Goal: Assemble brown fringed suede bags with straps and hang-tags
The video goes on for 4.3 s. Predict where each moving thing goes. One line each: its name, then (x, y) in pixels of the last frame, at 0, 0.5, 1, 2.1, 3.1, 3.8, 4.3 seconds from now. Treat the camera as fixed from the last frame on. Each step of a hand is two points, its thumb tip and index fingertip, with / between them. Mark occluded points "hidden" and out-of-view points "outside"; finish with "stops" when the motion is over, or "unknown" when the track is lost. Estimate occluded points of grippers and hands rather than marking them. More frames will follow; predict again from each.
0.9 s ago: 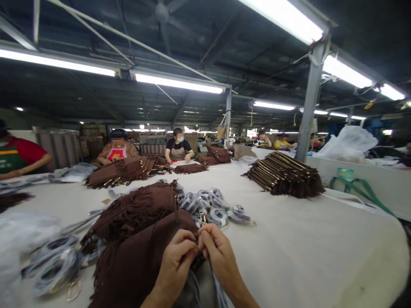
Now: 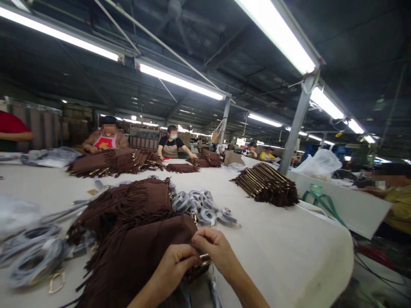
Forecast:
brown fringed suede bag: (141, 257) (143, 262) (144, 262) (147, 260) (160, 254) (165, 252) (171, 255)
coiled plastic-wrapped shoulder strap: (179, 296) (179, 296) (179, 296) outside outside outside hidden
short plastic-wrapped wrist strap: (215, 289) (218, 301) (219, 307) hidden hidden hidden hidden
left hand: (199, 258)/(200, 269) (203, 259)/(196, 273) (200, 265)/(193, 277) (188, 262)/(194, 265) (153, 290)/(168, 261) (164, 227)/(170, 231) (163, 241)/(169, 244)
right hand: (194, 236)/(194, 244) (203, 250)/(199, 259) (200, 256)/(198, 266) outside/(188, 297) outside/(216, 301) (194, 307)/(184, 286) unknown

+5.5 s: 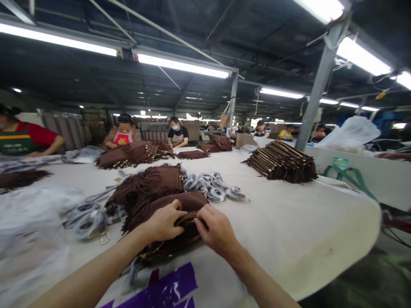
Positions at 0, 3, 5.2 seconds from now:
brown fringed suede bag: (170, 216) (175, 218) (180, 221)
translucent plastic bag of hang-tags: (32, 227) (32, 227) outside
left hand: (182, 229)/(186, 224) (159, 255)/(150, 267) (24, 277)/(32, 268)
right hand: (195, 224)/(193, 222) (159, 258)/(158, 253) unknown

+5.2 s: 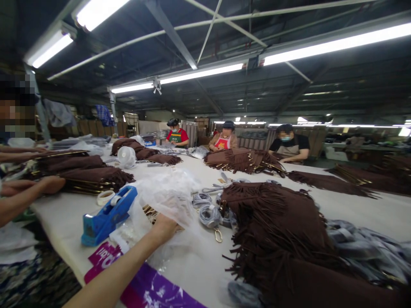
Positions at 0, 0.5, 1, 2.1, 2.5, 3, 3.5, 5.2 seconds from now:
brown fringed suede bag: (315, 282) (315, 282) (315, 282) (315, 282) (295, 274) (278, 270) (277, 281) outside
translucent plastic bag of hang-tags: (161, 205) (174, 217) (202, 244) stops

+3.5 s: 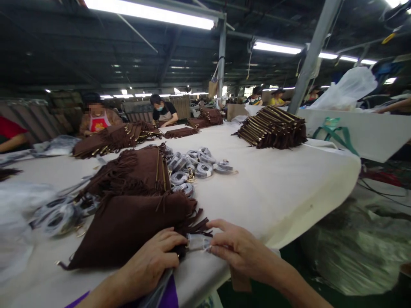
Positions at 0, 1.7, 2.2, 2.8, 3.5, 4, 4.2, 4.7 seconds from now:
brown fringed suede bag: (132, 227) (137, 265) (131, 268) (129, 271) (122, 274) (94, 306) (73, 295) (73, 295)
short plastic-wrapped wrist strap: (200, 243) outside outside outside outside hidden hidden hidden
left hand: (172, 257)/(176, 276) outside outside outside outside unknown
right hand: (210, 248)/(212, 258) outside outside outside outside outside outside outside

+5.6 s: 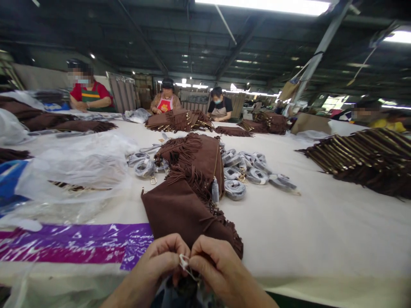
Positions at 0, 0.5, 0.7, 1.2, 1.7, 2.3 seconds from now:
brown hang-tag with white string: hidden hidden hidden (207, 277) (207, 289) (206, 281)
left hand: (184, 264)/(182, 266) (191, 260)/(186, 263) (191, 260)/(185, 264) (198, 262)/(186, 270) (201, 273)/(192, 283) (195, 278)/(199, 268)
right hand: (194, 263)/(195, 273) (212, 262)/(202, 265) (219, 266)/(199, 250) (222, 274)/(209, 260) (217, 279)/(210, 288) (213, 265)/(203, 244)

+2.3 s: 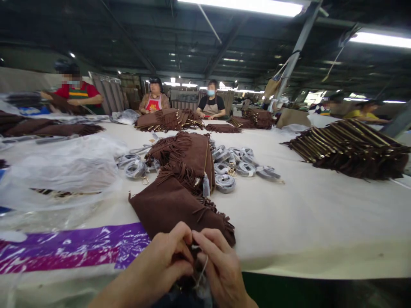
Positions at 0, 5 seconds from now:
brown fringed suede bag: (177, 210) (189, 154)
brown hang-tag with white string: (196, 267) (247, 219)
left hand: (186, 266)/(189, 257) (160, 137)/(162, 134)
right hand: (202, 252)/(192, 234) (227, 166)/(226, 157)

